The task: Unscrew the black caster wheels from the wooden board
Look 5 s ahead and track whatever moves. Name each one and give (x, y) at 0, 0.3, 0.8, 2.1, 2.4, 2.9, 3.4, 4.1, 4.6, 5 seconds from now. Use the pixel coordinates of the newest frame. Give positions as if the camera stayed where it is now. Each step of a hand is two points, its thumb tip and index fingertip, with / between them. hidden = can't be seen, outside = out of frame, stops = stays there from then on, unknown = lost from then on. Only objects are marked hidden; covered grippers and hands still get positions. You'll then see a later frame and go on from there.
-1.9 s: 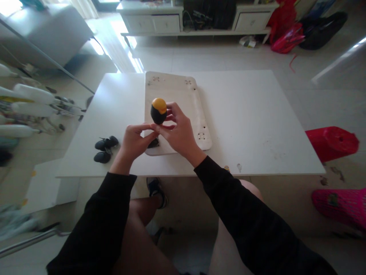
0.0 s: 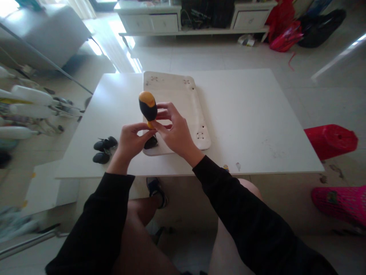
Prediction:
yellow and black screwdriver: (150, 115) (151, 117) (154, 117) (161, 110) (163, 109) (157, 113) stops
left hand: (157, 131)/(155, 129) (160, 132)/(156, 129) (160, 132)/(158, 130) (156, 146)/(152, 133) (152, 145)/(149, 130) stops
right hand: (149, 122)/(153, 109) (146, 124)/(154, 111) (150, 124)/(154, 110) (155, 116)/(162, 104) (157, 115)/(164, 104) (152, 120)/(159, 108) stops

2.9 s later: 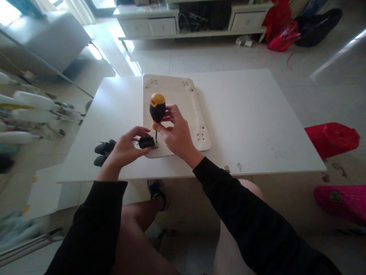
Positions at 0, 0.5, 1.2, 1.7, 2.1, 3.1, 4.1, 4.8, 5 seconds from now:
left hand: (152, 148)/(149, 133) (152, 148)/(151, 134) (153, 148)/(150, 133) (153, 146)/(149, 131) (152, 147)/(150, 132) (152, 148)/(150, 133) (155, 138)/(154, 131) (158, 134)/(156, 136) (158, 135)/(158, 133)

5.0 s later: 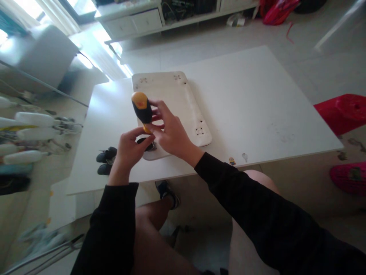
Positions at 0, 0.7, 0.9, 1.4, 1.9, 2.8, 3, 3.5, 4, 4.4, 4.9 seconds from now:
yellow and black screwdriver: (145, 118) (156, 107) (155, 106) (156, 108) (154, 110) (153, 112) (153, 111) (154, 111) (153, 117) (154, 116) (161, 119)
black caster wheel: (147, 144) (150, 142) (151, 142) (151, 141) (150, 140) (151, 140) (150, 140) (120, 145) (118, 158) (118, 161) (117, 164)
left hand: (154, 136)/(154, 134) (155, 142)/(155, 143) (154, 142)/(155, 145) (153, 142)/(154, 145) (154, 142)/(154, 145) (154, 142)/(155, 144) (154, 141)/(155, 143) (128, 133)/(125, 135) (123, 154)/(121, 155) (123, 158)/(118, 155) (115, 153)/(106, 148)
right hand: (147, 124)/(144, 104) (157, 113)/(156, 94) (156, 114)/(156, 94) (156, 116)/(156, 95) (154, 118)/(154, 99) (155, 120)/(153, 101) (155, 120)/(153, 101) (156, 118)/(154, 100) (155, 124)/(151, 106) (155, 124)/(153, 105) (163, 126)/(161, 108)

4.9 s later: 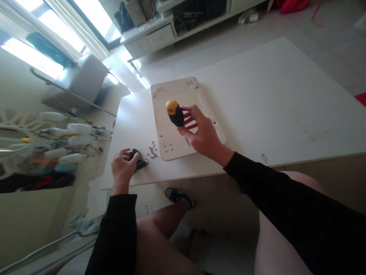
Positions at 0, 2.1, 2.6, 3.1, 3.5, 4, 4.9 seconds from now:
yellow and black screwdriver: (178, 121) (230, 187) (241, 184) (236, 182) (232, 180) (237, 136) (223, 108)
left hand: (138, 153)/(131, 149) (234, 216)/(229, 192) (221, 198)/(206, 179) (216, 204)/(222, 186) (188, 188)/(208, 177) (187, 173)/(203, 163) (170, 126)/(162, 128)
right hand: (180, 127)/(178, 111) (228, 201)/(226, 191) (233, 186)/(232, 187) unknown

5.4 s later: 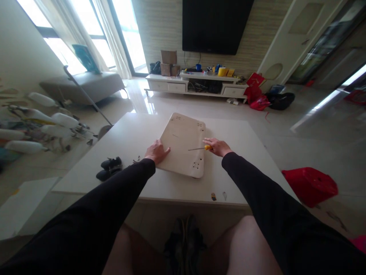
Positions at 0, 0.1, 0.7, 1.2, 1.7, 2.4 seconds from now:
yellow and black screwdriver: (206, 147) (208, 149) (222, 167) (221, 166) (214, 166) (227, 183)
light wooden board: (181, 144) (184, 145) (203, 157) (203, 157) (200, 154) (193, 147)
left hand: (169, 148)/(161, 144) (172, 147)/(165, 143) (187, 146)/(187, 136) (180, 184)/(192, 179) (171, 195)/(181, 186) (154, 202)/(170, 185)
right hand: (209, 149)/(203, 142) (212, 149)/(205, 143) (222, 160)/(212, 159) (222, 160)/(211, 160) (218, 164)/(208, 160) (231, 184)/(228, 181)

